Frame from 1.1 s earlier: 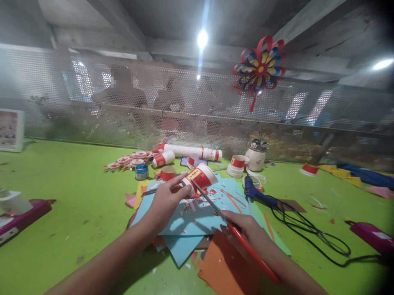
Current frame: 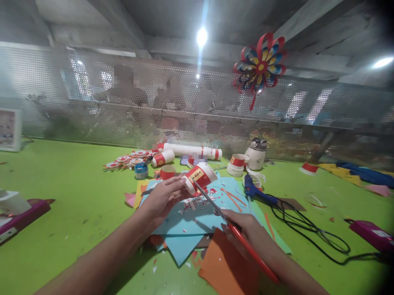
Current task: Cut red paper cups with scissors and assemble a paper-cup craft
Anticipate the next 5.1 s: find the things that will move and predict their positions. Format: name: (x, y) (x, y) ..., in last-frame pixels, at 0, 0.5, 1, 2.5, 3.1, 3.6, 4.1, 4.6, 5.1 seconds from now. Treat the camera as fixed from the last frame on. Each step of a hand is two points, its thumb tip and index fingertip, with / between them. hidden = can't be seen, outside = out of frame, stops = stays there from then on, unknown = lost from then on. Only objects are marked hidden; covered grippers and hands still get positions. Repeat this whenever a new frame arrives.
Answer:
left hand: (189, 180)/(190, 178) (191, 183)/(189, 179) (191, 181)/(188, 178) (191, 182)/(192, 177) (190, 181)/(189, 177) (192, 184)/(189, 178) (193, 185)/(193, 175) (193, 188)/(194, 177) (193, 184)/(192, 174)
right hand: (223, 223)/(218, 232) (225, 228)/(216, 230) (221, 229)/(214, 231) (221, 227)/(213, 228) (223, 227)/(216, 232) (224, 230)/(215, 232) (224, 230)/(211, 227) (224, 224)/(209, 221) (220, 228)/(208, 220)

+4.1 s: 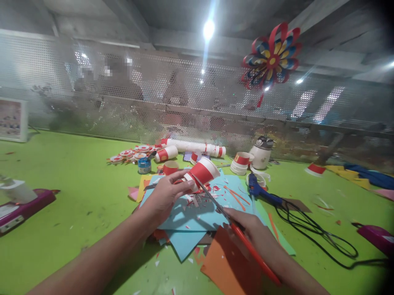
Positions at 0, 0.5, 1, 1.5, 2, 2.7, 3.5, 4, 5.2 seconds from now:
right hand: (228, 228)/(215, 224) (228, 222)/(213, 219) (224, 226)/(211, 218) (222, 224)/(212, 220) (223, 223)/(210, 212) (222, 225)/(210, 210) (220, 223)/(210, 209) (222, 225)/(211, 212) (225, 226)/(210, 213)

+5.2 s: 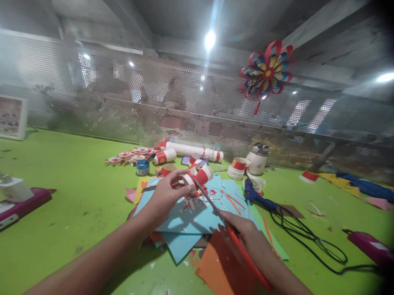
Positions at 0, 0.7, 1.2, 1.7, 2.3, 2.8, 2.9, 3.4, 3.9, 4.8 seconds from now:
red-handled scissors: (227, 225) (227, 225) (231, 212) (232, 214) (232, 213) (252, 205) (251, 203) (247, 209) (247, 208) (229, 219)
red and white paper cup: (197, 178) (199, 183) (183, 181) (181, 173) (205, 219) (204, 208) (203, 207) (202, 199) (197, 176) (195, 176)
left hand: (197, 186)/(192, 173) (201, 191)/(195, 178) (187, 178)/(183, 168) (184, 172)/(182, 160) (203, 222)/(215, 208) (207, 213)/(215, 197) (205, 208)/(211, 192) (203, 196)/(207, 187) (199, 176)/(200, 164) (200, 178)/(195, 163)
right hand: (220, 229)/(207, 216) (220, 225)/(207, 212) (228, 216)/(221, 208) (227, 212)/(219, 205) (229, 214)/(221, 205) (244, 196)/(234, 193) (251, 196)/(235, 195) (255, 202)/(230, 198) (253, 203)/(230, 202) (219, 229)/(220, 206)

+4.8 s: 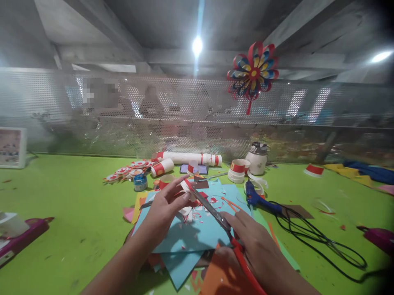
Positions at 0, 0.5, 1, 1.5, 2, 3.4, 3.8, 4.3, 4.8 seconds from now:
red-handled scissors: (229, 232) (231, 235) (229, 235) (229, 236) stops
right hand: (218, 245)/(219, 218) (221, 240)/(220, 224) (226, 238)/(220, 232) (226, 241)/(218, 242) (225, 241)/(219, 246) (228, 243)/(219, 240) (230, 241)/(218, 230) (228, 244)/(219, 239) (229, 242)/(215, 232)

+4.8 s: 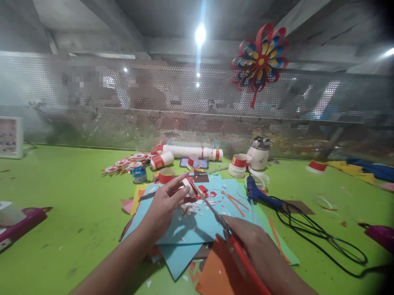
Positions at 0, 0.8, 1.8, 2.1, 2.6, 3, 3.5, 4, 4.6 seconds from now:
right hand: (228, 236)/(214, 225) (229, 240)/(220, 239) (227, 236)/(215, 225) (226, 234)/(216, 230) (227, 235)/(215, 220) (226, 234)/(214, 221) (226, 232)/(214, 219) (225, 234)/(214, 222) (225, 234)/(213, 225)

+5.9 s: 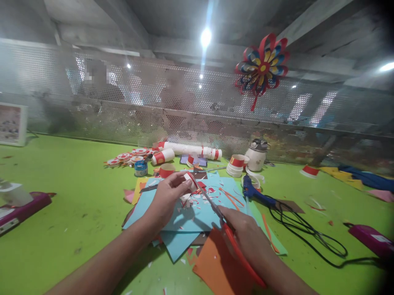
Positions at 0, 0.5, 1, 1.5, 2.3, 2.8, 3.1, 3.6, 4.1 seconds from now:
right hand: (221, 223)/(212, 211) (225, 226)/(212, 220) (223, 224)/(211, 214) (221, 223)/(211, 215) (222, 223)/(210, 210) (222, 224)/(212, 220) (222, 225)/(210, 214) (223, 222)/(211, 209) (221, 224)/(211, 213)

